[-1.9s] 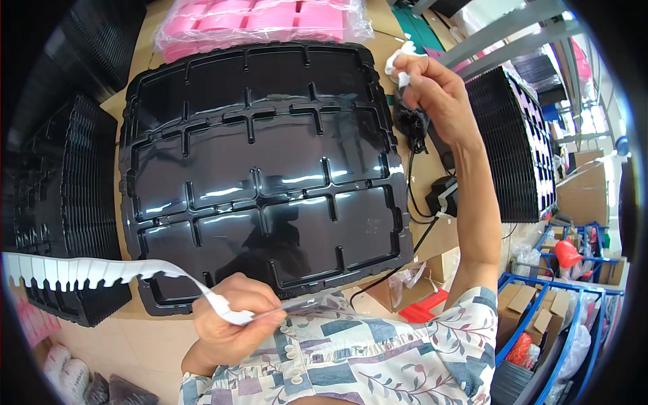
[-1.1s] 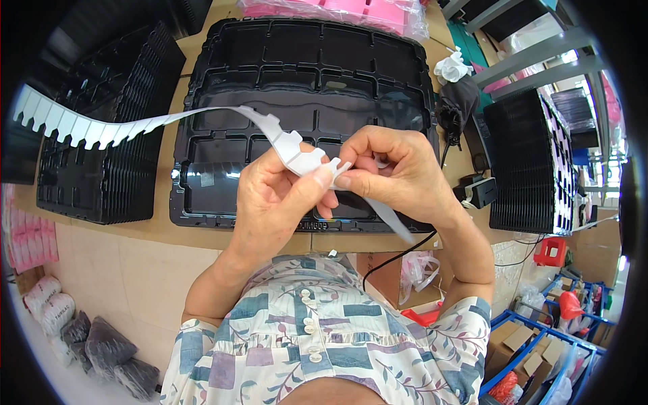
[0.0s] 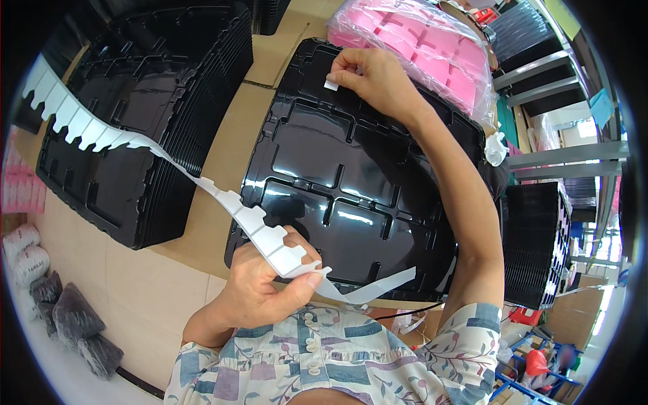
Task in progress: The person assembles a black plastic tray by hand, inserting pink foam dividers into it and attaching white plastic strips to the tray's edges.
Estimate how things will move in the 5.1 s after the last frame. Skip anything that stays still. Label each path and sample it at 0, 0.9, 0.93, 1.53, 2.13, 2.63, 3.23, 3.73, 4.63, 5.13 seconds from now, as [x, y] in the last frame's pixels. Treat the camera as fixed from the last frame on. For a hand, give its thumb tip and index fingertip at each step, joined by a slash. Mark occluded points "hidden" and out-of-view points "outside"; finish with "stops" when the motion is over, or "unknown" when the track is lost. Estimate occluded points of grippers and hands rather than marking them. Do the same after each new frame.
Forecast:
long white strip of adhesive tabs: [187, 175] [187, 154] [187, 154] [184, 148] [185, 157] [198, 147] [82, 168] [39, 178] stops
pink foam divider sheet: [420, 46] [420, 46] [420, 46] [420, 46] [420, 46] [420, 46] [420, 46] [415, 33] [428, 80] [411, 155]
left hand: [313, 277]/[309, 273] [323, 283]/[318, 267] [324, 284]/[319, 268] [319, 284]/[314, 280] [322, 287]/[314, 281] [308, 280]/[315, 272] [166, 276]/[153, 254] [299, 299]/[297, 287] [326, 46]/[310, 32] [256, 190]/[293, 156]
right hand: [331, 79]/[342, 76] [341, 77]/[346, 75] [340, 76]/[347, 74] [335, 79]/[343, 78] [337, 85]/[344, 79] [493, 269]/[492, 271] [486, 185]/[484, 172] [433, 50]/[434, 50] [440, 161]/[465, 124] [460, 235]/[464, 227]

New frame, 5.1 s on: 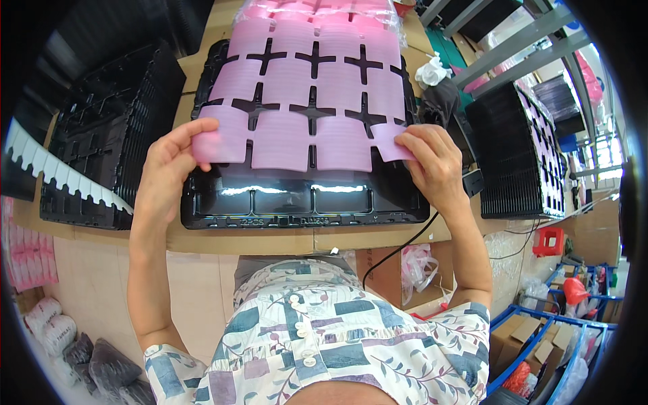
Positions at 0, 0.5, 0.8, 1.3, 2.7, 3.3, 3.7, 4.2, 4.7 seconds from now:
pink foam divider sheet: [312, 91] [314, 130] [311, 129] [301, 126] [311, 131] [303, 122] stops
left hand: [196, 163]/[217, 128] [200, 194]/[215, 176] [198, 200]/[215, 179] [213, 203]/[222, 188] [227, 206]/[225, 171] [259, 88]/[244, 64] [270, 78]/[249, 63] [200, 61]/[198, 52] [213, 138]/[209, 113]
right hand: [408, 152]/[404, 139] [412, 197]/[412, 184] [412, 203]/[409, 188] [418, 204]/[409, 186] [388, 233]/[405, 189] [379, 89]/[385, 67] [382, 76]/[389, 63] [400, 82]/[398, 70] [407, 158]/[405, 127]

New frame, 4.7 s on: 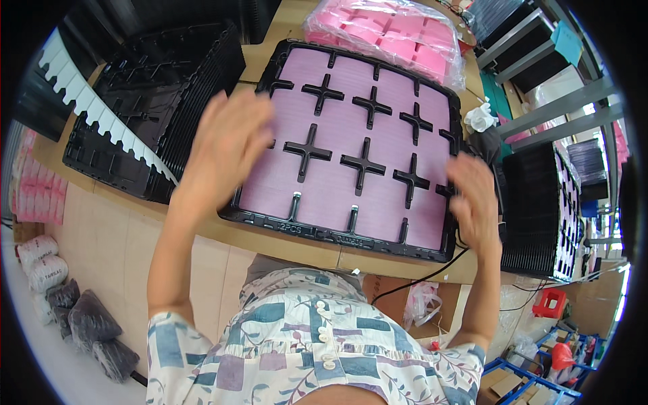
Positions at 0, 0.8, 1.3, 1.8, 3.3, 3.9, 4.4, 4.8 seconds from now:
long white strip of adhesive tabs: [96, 109] hidden hidden hidden [181, 154] [163, 240] [196, 236] [147, 230]
black plastic tray: [351, 144] [368, 141] [556, 209] [575, 222] [566, 220] stops
pink foam divider sheet: [351, 140] [360, 130] [553, 200] [571, 212] hidden hidden hidden hidden
small white adhesive tab: hidden hidden hidden hidden hidden hidden [276, 248] [257, 283]
left hand: [265, 135]/[266, 108] [225, 179]/[215, 125] [527, 195]/[524, 160] [535, 242]/[526, 216] [202, 167]/[204, 153] [222, 232]/[230, 226] [271, 248]/[274, 236] [244, 243]/[244, 234]
right hand: [447, 201]/[451, 169] [447, 245]/[459, 221] [564, 294]/[567, 280] [540, 234]/[556, 224] [217, 169]/[222, 141] [254, 231]/[259, 206] [285, 252]/[289, 247] [275, 274]/[280, 268]

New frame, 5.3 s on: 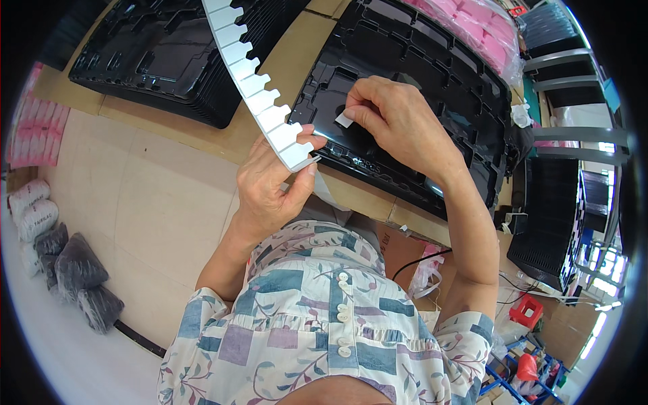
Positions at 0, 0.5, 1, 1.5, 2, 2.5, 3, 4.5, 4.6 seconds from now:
small white adhesive tab: [344, 119] [336, 108] [338, 111] [337, 111] [336, 111] [336, 110] [372, 119] [338, 115] [338, 115]
left hand: [308, 163]/[317, 150] [307, 163]/[319, 146] [308, 165]/[320, 148] [309, 167]/[321, 150] [309, 169]/[322, 150] [310, 169]/[322, 150] [308, 170]/[312, 171] [309, 172]/[314, 168] [309, 171]/[318, 161]
right hand: [351, 110]/[358, 108] [339, 108]/[352, 98] [347, 100]/[354, 98] [352, 109]/[357, 103] [347, 106]/[353, 100] [349, 107]/[356, 104] [383, 124]/[386, 122] [344, 106]/[352, 99] [343, 105]/[352, 99]

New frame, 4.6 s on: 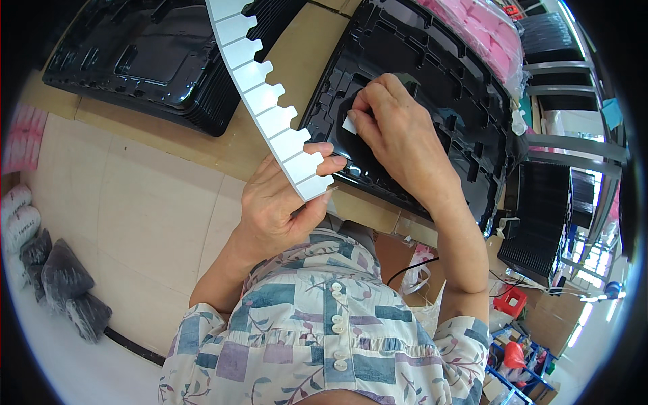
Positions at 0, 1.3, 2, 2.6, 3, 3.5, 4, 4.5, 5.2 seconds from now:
long white strip of adhesive tabs: [261, 101] [260, 104] [285, 123] [269, 124] [245, 101] [250, 47] [251, 32] [262, 30] [268, 33]
small white adhesive tab: hidden hidden hidden [349, 210] [388, 252] [396, 21] [383, 16] stops
left hand: [319, 188]/[331, 179] [319, 189]/[320, 194] [334, 207]/[329, 174] [338, 195]/[342, 195] [347, 201]/[348, 182] [346, 177]/[339, 152] [348, 186]/[341, 163] [357, 179]/[350, 157] [361, 182]/[358, 155]
right hand: [357, 115]/[366, 108] [367, 141]/[374, 137] [379, 237]/[372, 233] [365, 214]/[371, 214] [401, 247]/[412, 239] [401, 14]/[409, 17] [388, 15]/[394, 16] [389, 12]/[395, 14] [391, 11]/[396, 8]

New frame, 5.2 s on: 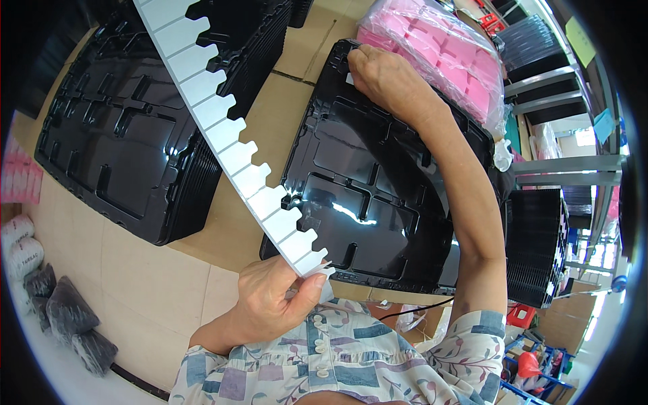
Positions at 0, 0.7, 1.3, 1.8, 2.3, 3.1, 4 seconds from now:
long white strip of adhesive tabs: [222, 135] [225, 136] [224, 135] [215, 142] [276, 189] [209, 247] [244, 180]
small white adhesive tab: [349, 78] [349, 77] [378, 97] [409, 122] hidden hidden hidden
small white adhesive tab: hidden hidden hidden hidden [350, 253] [454, 196] [470, 152]
left hand: [321, 276]/[317, 252] [321, 278]/[318, 255] [321, 278]/[317, 254] [305, 277]/[307, 255] [337, 263]/[331, 232] [352, 262]/[353, 257] [345, 259]/[339, 254]
right hand: [356, 68]/[361, 63] [355, 76]/[361, 70] [351, 79]/[356, 73] [413, 114]/[416, 118] [356, 260]/[361, 252] [466, 198]/[464, 198] [475, 149]/[478, 148]

